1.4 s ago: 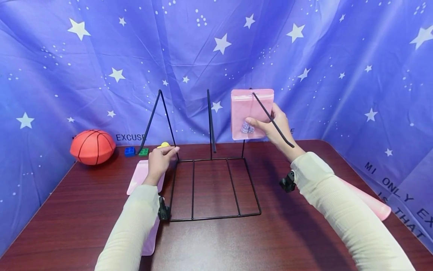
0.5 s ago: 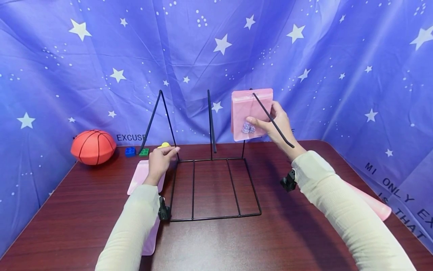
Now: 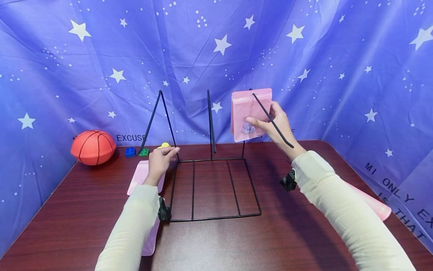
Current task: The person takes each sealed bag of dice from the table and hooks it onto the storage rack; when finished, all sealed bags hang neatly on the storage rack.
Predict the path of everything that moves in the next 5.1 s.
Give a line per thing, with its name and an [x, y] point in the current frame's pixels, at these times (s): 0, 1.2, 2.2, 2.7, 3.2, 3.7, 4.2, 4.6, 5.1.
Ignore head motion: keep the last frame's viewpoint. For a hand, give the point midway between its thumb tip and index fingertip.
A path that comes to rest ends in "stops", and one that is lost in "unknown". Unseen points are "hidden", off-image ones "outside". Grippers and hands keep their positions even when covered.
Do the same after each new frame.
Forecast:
right hand: [258, 111] [257, 113] [261, 109] [259, 106] [259, 105] [260, 103] [266, 106] [262, 107] [261, 109]

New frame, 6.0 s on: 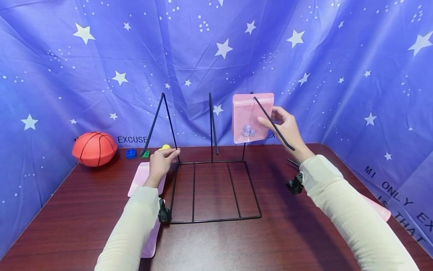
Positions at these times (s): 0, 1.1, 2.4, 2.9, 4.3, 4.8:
pink sealed bag of dice: [152, 237] [152, 237] [152, 237] [152, 237] [136, 221] [136, 221]
left hand: [181, 150] [173, 152] [146, 180] [132, 191] [132, 212] [130, 213]
right hand: [265, 115] [276, 132] [250, 148] stops

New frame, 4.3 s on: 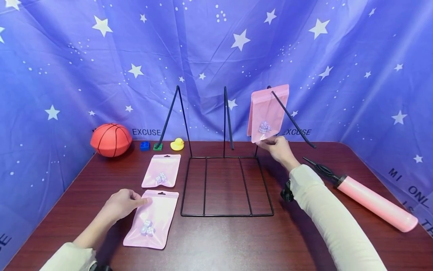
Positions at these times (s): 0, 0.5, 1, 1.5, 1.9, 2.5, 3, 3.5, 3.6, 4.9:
pink sealed bag of dice: [152, 218] [152, 219] [156, 223] [162, 224] [171, 213] [170, 191] [166, 191] [159, 177] [159, 175] [170, 157]
left hand: [146, 204] [144, 204] [149, 206] [151, 206] [153, 201] [150, 184] [142, 180] [134, 167] [134, 165] [148, 151]

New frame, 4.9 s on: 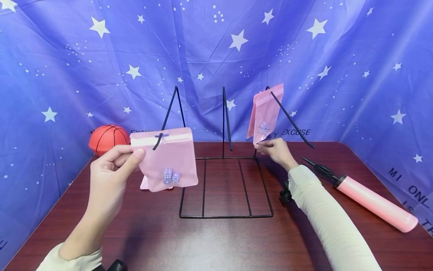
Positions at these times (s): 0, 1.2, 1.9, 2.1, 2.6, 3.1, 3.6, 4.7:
pink sealed bag of dice: [166, 159] [173, 136] [174, 127] [175, 124] [176, 118] [177, 115] stops
left hand: [145, 152] [154, 127] [158, 115] [159, 113] [162, 107] [163, 103] [165, 101] [149, 136]

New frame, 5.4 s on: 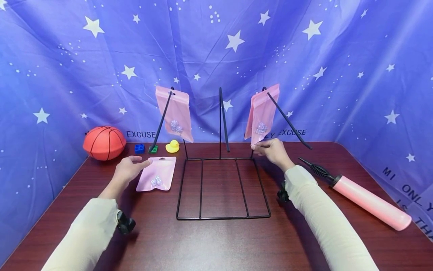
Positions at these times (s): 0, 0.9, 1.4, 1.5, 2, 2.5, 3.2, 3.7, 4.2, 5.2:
pink sealed bag of dice: [157, 174] [158, 173] [157, 174] [157, 174] [155, 174] [158, 175] [159, 179] [160, 187] [166, 189] [154, 182]
left hand: [147, 162] [151, 167] [152, 167] [152, 167] [150, 169] [152, 168] [155, 171] [156, 179] [159, 179] [141, 170]

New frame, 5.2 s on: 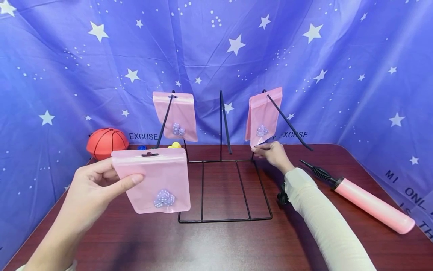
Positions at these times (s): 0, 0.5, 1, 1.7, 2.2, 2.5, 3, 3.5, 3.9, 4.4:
pink sealed bag of dice: [155, 181] [158, 180] [162, 169] [169, 147] [169, 139] [170, 137] [173, 131] [173, 126] [175, 122] [175, 121]
left hand: [142, 171] [147, 168] [152, 159] [160, 139] [159, 135] [158, 131] [159, 127] [162, 121] [164, 116] [164, 113]

